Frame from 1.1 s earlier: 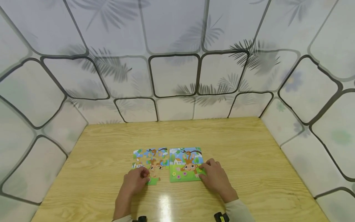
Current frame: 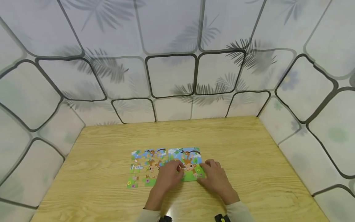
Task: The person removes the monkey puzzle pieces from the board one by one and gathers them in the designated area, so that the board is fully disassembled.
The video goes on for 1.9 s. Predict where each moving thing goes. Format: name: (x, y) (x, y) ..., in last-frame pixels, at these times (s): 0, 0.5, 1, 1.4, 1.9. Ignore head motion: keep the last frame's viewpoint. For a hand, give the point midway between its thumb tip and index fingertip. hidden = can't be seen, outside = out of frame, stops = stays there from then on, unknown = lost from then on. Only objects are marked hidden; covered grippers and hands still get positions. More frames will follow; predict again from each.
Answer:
green corner puzzle piece with yellow flower: (198, 171) (198, 171) (198, 171) (193, 171) (173, 172)
left hand: (183, 169) (194, 171) (194, 171) (190, 167) (170, 168)

